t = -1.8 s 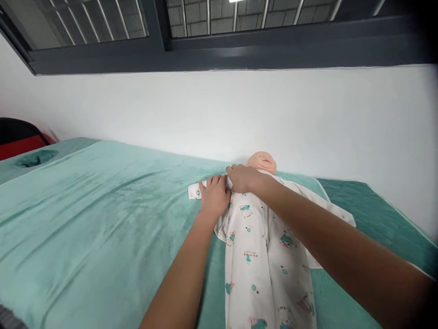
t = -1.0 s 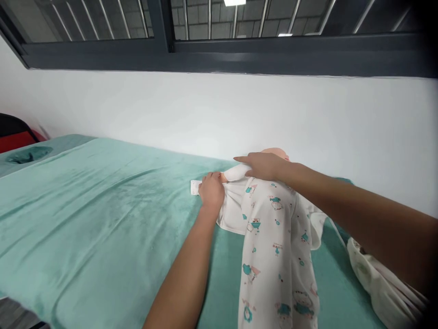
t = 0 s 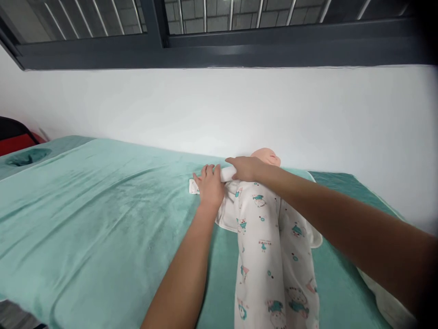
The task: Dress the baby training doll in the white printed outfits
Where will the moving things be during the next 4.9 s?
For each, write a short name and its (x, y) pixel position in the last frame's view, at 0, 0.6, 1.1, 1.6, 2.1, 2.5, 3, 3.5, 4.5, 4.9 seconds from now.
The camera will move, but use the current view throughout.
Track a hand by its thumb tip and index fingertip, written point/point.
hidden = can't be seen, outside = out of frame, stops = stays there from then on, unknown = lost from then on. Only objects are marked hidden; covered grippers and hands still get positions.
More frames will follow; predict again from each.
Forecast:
baby training doll: (267, 186) (259, 175) (259, 177) (252, 173) (246, 173) (241, 166) (239, 168) (252, 175) stops
white printed baby pants: (275, 251) (275, 251) (275, 251) (275, 251) (275, 251) (275, 251) (275, 251) (275, 251) (263, 245) (265, 243)
white printed baby shirt: (264, 207) (275, 205) (301, 208) (304, 208) (301, 208) (299, 207) (302, 211) stops
left hand: (220, 180)/(220, 166) (217, 182)/(222, 166) (291, 172)/(291, 173) (290, 186)/(295, 183) (288, 189)/(291, 184) (274, 178)/(284, 171) (284, 174)/(287, 170) (275, 177)/(274, 164) (250, 185)/(254, 183) (253, 184)/(255, 175)
right hand: (234, 176)/(226, 162) (292, 184)/(290, 176) (303, 182)/(297, 176) (310, 183)/(301, 176) (308, 185)/(301, 179) (315, 186)/(308, 180) (323, 186)/(326, 167) (296, 180)/(296, 167) (271, 190)/(270, 173) (273, 188)/(266, 176)

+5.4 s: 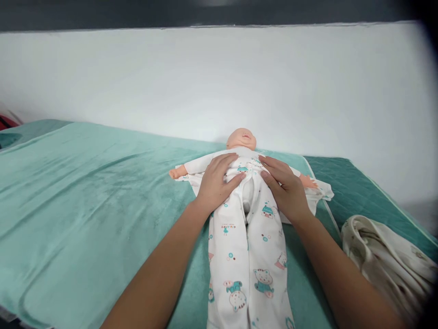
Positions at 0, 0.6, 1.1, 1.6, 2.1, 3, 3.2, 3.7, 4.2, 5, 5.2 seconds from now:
white printed baby pants: (246, 232) (247, 247) (248, 238) (253, 253) (251, 257) (250, 252) (250, 251) (250, 258) (252, 255) (248, 257) (248, 255)
left hand: (244, 175)/(241, 157) (237, 175)/(240, 158) (237, 166)/(239, 157) (234, 199)/(240, 181) (234, 200)/(236, 180) (220, 200)/(219, 180) (220, 199)/(216, 180) (223, 198)/(221, 178) (223, 192)/(222, 180) (221, 192)/(243, 171) (223, 191)/(242, 181)
right hand: (264, 174)/(255, 163) (269, 202)/(258, 190) (261, 192)/(259, 172) (262, 194)/(266, 168) (277, 206)/(269, 186) (283, 204)/(280, 197) (279, 205)/(277, 216) (279, 215)/(290, 232) (275, 203)/(279, 200) (254, 193)/(262, 180) (254, 193)/(268, 191)

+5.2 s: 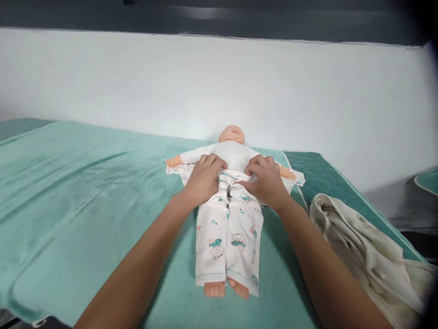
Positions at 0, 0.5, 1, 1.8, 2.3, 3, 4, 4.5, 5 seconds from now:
white printed baby pants: (229, 227) (229, 230) (229, 230) (227, 230) (227, 231) (227, 232) (228, 231) (230, 218) (230, 215)
left hand: (210, 180)/(226, 170) (210, 180)/(220, 178) (209, 180)/(220, 177) (208, 180)/(222, 177) (211, 181)/(220, 182) (205, 184)/(213, 185) (206, 196)/(214, 188) (205, 188)/(211, 182) (205, 187)/(211, 181)
right hand: (237, 181)/(248, 178) (246, 184)/(256, 184) (247, 190)/(258, 192) (246, 196)/(252, 180) (243, 195)/(250, 195) (246, 193)/(254, 193) (247, 213)/(254, 192) (249, 197)/(259, 191) (250, 195)/(254, 195)

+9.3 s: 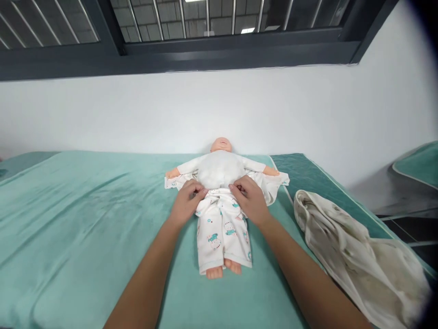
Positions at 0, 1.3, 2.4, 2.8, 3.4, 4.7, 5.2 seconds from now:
white printed baby pants: (223, 228) (225, 232) (225, 232) (225, 237) (226, 279) (172, 261) (166, 269)
left hand: (207, 190)/(203, 197) (207, 210)/(206, 219) (217, 254)/(210, 241) (223, 279)/(210, 238) outside/(225, 302) (163, 175)/(161, 172) (205, 188)/(202, 188)
right hand: (232, 186)/(234, 192) (237, 208)/(238, 211) (241, 228)/(244, 225) (235, 258)/(242, 257) outside/(256, 313) (173, 214)/(169, 201) (226, 152)/(240, 146)

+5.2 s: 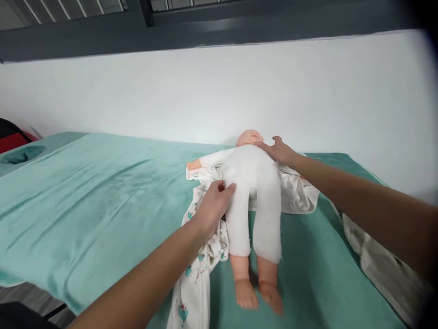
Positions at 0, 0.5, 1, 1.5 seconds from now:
baby training doll: (251, 168) (223, 154) (153, 158) (150, 161)
left hand: (237, 182)/(230, 181) (208, 155)/(216, 162) (138, 163)/(149, 171) (150, 173)/(153, 173)
right hand: (257, 143)/(272, 137) (232, 128)/(242, 130) (171, 140)/(189, 137) (228, 161)/(238, 163)

